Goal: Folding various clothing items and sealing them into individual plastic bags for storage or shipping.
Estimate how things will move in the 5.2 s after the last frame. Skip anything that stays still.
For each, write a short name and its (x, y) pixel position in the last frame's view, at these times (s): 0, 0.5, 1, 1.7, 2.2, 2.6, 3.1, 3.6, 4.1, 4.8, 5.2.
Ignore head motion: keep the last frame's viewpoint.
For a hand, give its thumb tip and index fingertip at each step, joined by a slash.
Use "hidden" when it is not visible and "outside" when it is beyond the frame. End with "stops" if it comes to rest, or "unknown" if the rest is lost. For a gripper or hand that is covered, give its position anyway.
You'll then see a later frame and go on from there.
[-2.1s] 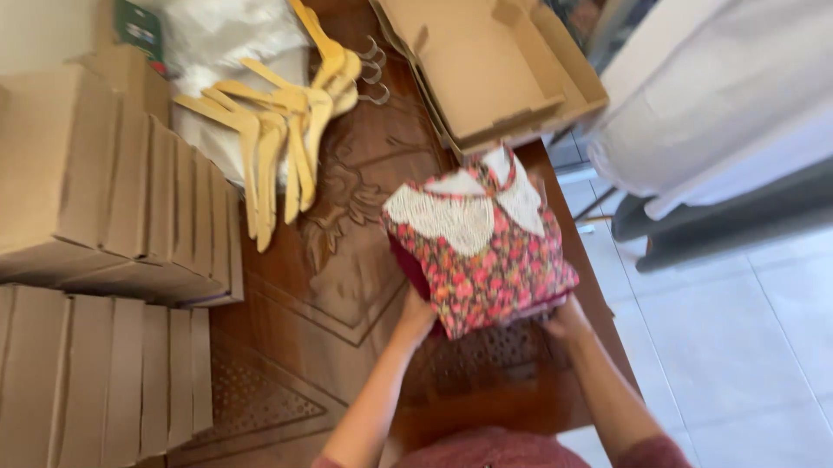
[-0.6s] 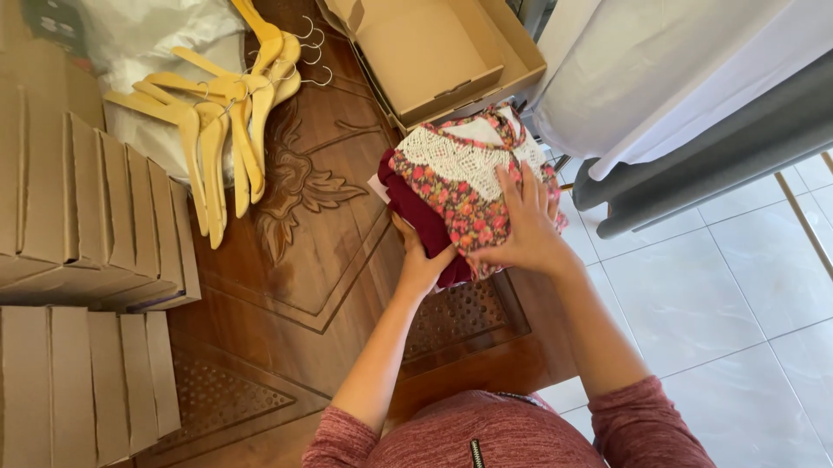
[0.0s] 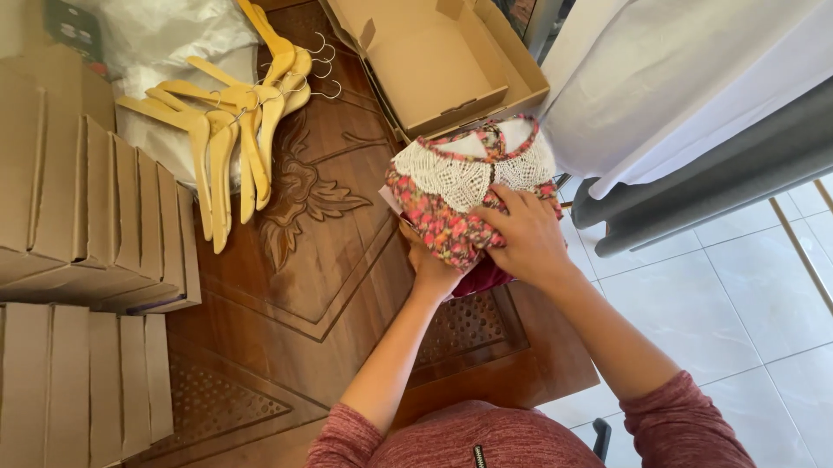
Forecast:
floral top with lace collar: (471, 192) (456, 198) (449, 200) (460, 199) (510, 261) (524, 336) (521, 349) stops
maroon top: (479, 277) (446, 279) (446, 279) (446, 279) (446, 279) (480, 202) (461, 209) (405, 227) (375, 349) (383, 340) (383, 340)
light pink top: hidden hidden hidden hidden hidden (499, 281) (499, 281) (499, 281) (499, 281) (461, 193) (529, 206)
left hand: (478, 251)/(434, 218) (427, 251)/(430, 240) (382, 233)/(414, 227) (433, 236)/(434, 228) (395, 223)/(411, 214) (440, 227)/(429, 205) (422, 232)/(415, 223) (363, 256)/(361, 239) (351, 373)/(346, 361) (418, 268)/(379, 241) (490, 241)/(488, 218)
right hand: (491, 244)/(473, 211) (457, 279)/(462, 206) (428, 279)/(434, 216) (496, 200)/(496, 194) (572, 277)/(561, 226) (559, 346)/(562, 331) (506, 234)/(502, 234) (439, 253)/(453, 216) (420, 385)/(419, 358) (509, 217)/(521, 210) (566, 239)/(572, 223)

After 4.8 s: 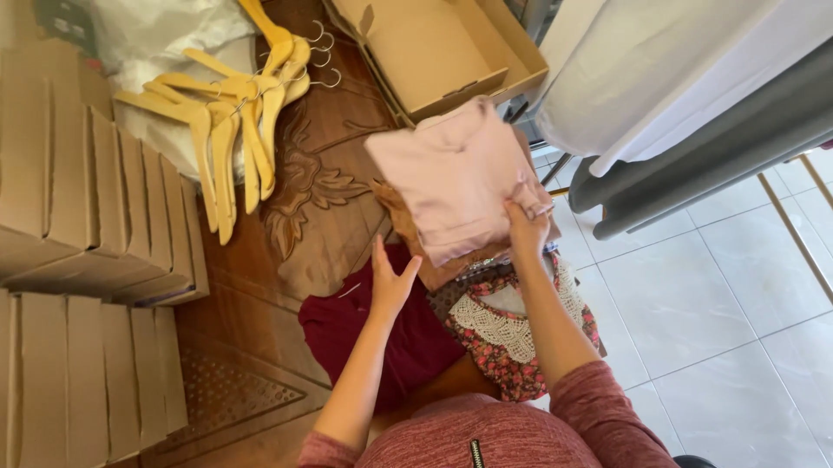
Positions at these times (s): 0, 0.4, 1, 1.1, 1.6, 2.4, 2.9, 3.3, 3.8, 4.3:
light pink top: (458, 179) (523, 189) (373, 297) (357, 329) (360, 276) stops
orange satin top: (401, 218) (401, 218) (401, 218) (401, 218) (461, 222) (494, 194) (495, 195) (477, 148) stops
bunch of wooden hangers: (225, 120) (225, 120) (225, 120) (225, 120) (225, 120) (225, 120) (225, 120) (225, 120) (225, 120) (222, 103)
left hand: (418, 256)/(378, 232) (488, 226)/(485, 205) (323, 334)/(322, 313) (328, 369)/(320, 351) (321, 360)/(237, 372) (467, 273)/(451, 227) (441, 279)/(427, 244) (299, 270)/(287, 250) (272, 236)/(258, 225) (275, 223)/(262, 220)
right hand: (507, 203)/(518, 196) (563, 222)/(568, 206) (434, 328)/(428, 313) (423, 341)/(421, 311) (488, 202)/(499, 190) (541, 175)/(562, 147) (451, 228)/(451, 203) (383, 183)/(384, 164) (250, 169)/(281, 138) (218, 171)/(208, 132)

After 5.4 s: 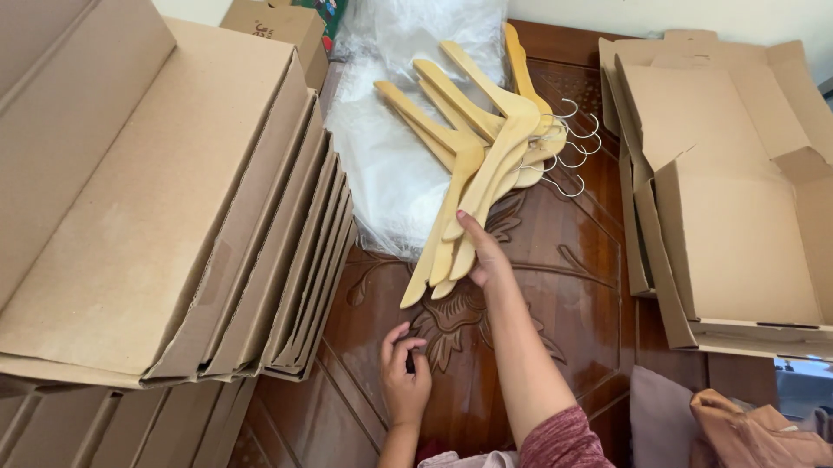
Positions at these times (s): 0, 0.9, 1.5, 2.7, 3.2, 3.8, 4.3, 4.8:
bunch of wooden hangers: (484, 153) (489, 145) (537, 114) stops
stack of clear plastic bags: (391, 162) (391, 162) (391, 162) (423, 182) (456, 142) (461, 333) (431, 402) (431, 402)
left hand: (417, 352)/(420, 343) (433, 324)/(423, 291) (430, 322)/(430, 303) (428, 321)/(433, 314) (425, 326)/(432, 322) (363, 410)/(363, 383) outside outside
right hand: (462, 213)/(454, 217) (472, 244)/(457, 236) (533, 201)/(523, 196) (453, 263)/(432, 246) (535, 204)/(517, 187) (566, 428)/(520, 394) (537, 394)/(557, 384) outside

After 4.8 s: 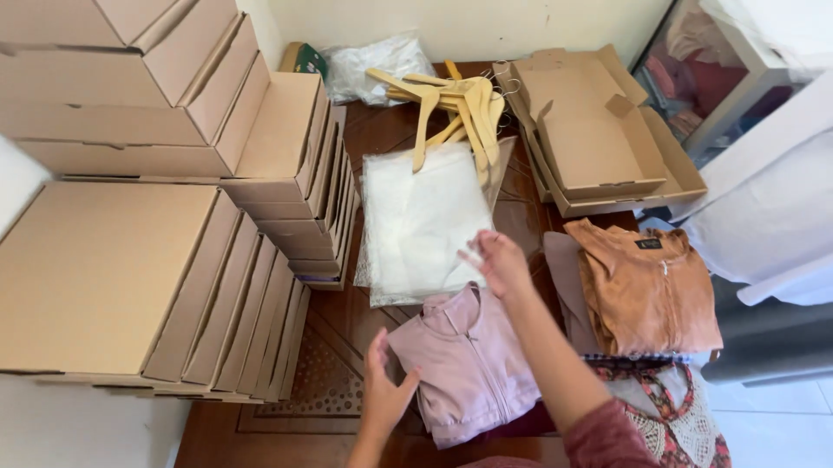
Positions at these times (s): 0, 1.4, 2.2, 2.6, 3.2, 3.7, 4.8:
light pink top: (466, 364) (466, 364) (466, 353) (467, 354) (464, 364) (583, 315) (498, 332)
clear plastic bag: (462, 208) (406, 311) (379, 302) (374, 305) (387, 307) (395, 308) (388, 320)
left hand: (415, 365)/(389, 334) (454, 392)/(434, 330) (371, 338)/(376, 327) (387, 342)/(390, 333) (395, 356)/(389, 319) (446, 359)/(441, 305) (447, 381)/(464, 334)
right hand: (484, 235)/(478, 236) (458, 327)/(447, 321) (479, 341)/(516, 317) (483, 345)/(525, 334) (483, 362)/(480, 359) (584, 358)/(593, 334) (471, 337)/(461, 329)

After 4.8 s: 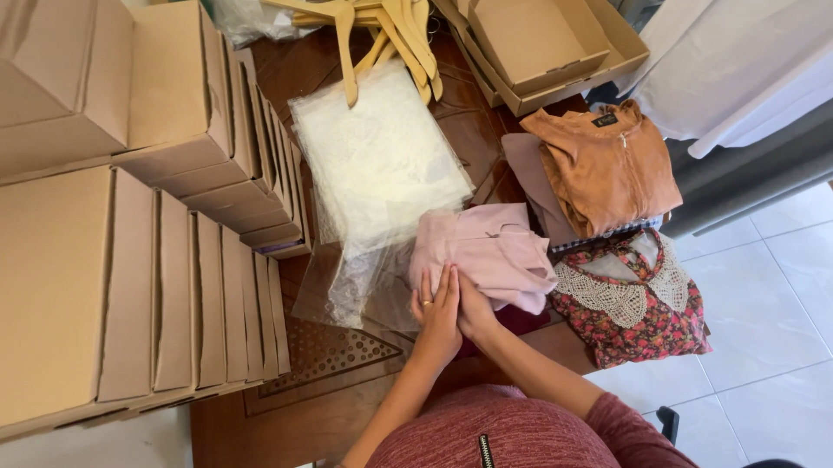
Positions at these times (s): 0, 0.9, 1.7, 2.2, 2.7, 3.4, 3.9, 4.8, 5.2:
light pink top: (479, 256) (474, 272) (463, 265) (454, 258) (449, 258) (414, 266) (419, 283) (439, 312) (439, 266)
clear plastic bag: (371, 276) (381, 276) (378, 278) (398, 261) (445, 258) (447, 274) (452, 280) (447, 300) (441, 238)
left hand: (446, 317)/(453, 269) (446, 329)/(460, 278) (460, 312)/(461, 261) (463, 331)/(493, 279) (487, 327)/(531, 285) (416, 313)/(425, 277) (411, 337)/(383, 293) (404, 243)/(393, 236) (330, 218)/(350, 225)
right hand: (458, 269)/(446, 264) (505, 265)/(500, 272) (482, 270)/(483, 257) (485, 262)/(481, 255) (455, 298)/(452, 285) (435, 271)/(430, 257) (541, 287)/(534, 278) (502, 264)/(486, 273) (525, 199)/(500, 212)

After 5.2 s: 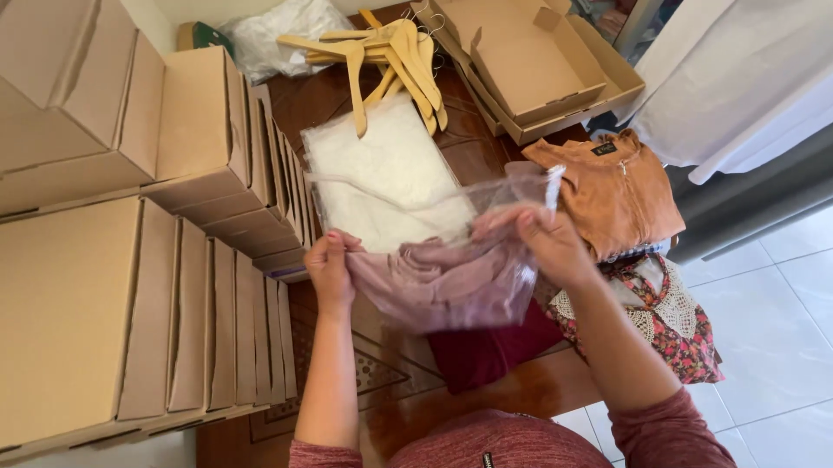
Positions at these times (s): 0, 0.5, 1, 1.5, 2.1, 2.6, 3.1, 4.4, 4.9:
light pink top: (440, 283) (469, 278) (480, 291) (481, 292) (469, 295) (376, 344) (344, 344) (339, 338) (339, 338)
clear plastic bag: (442, 257) (476, 251) (488, 263) (489, 264) (469, 288) (376, 342) (344, 344) (339, 338) (339, 338)
clear plastic bag: hidden hidden hidden hidden hidden hidden hidden (393, 198) (403, 269)
left hand: (337, 240)/(356, 247) (383, 257)/(399, 260) (385, 276)/(375, 276) (389, 294)/(404, 282) (393, 313)/(395, 300) (311, 278)/(307, 285) (295, 290)/(278, 295) (395, 315)/(364, 290) (356, 323)/(342, 284)
right hand: (520, 218)/(498, 231) (553, 211)/(537, 213) (575, 222)/(593, 212) (574, 272)/(563, 252) (557, 276)/(560, 270) (455, 276)/(449, 280) (388, 270)/(395, 277) (442, 235)/(448, 235) (481, 238)/(491, 228)

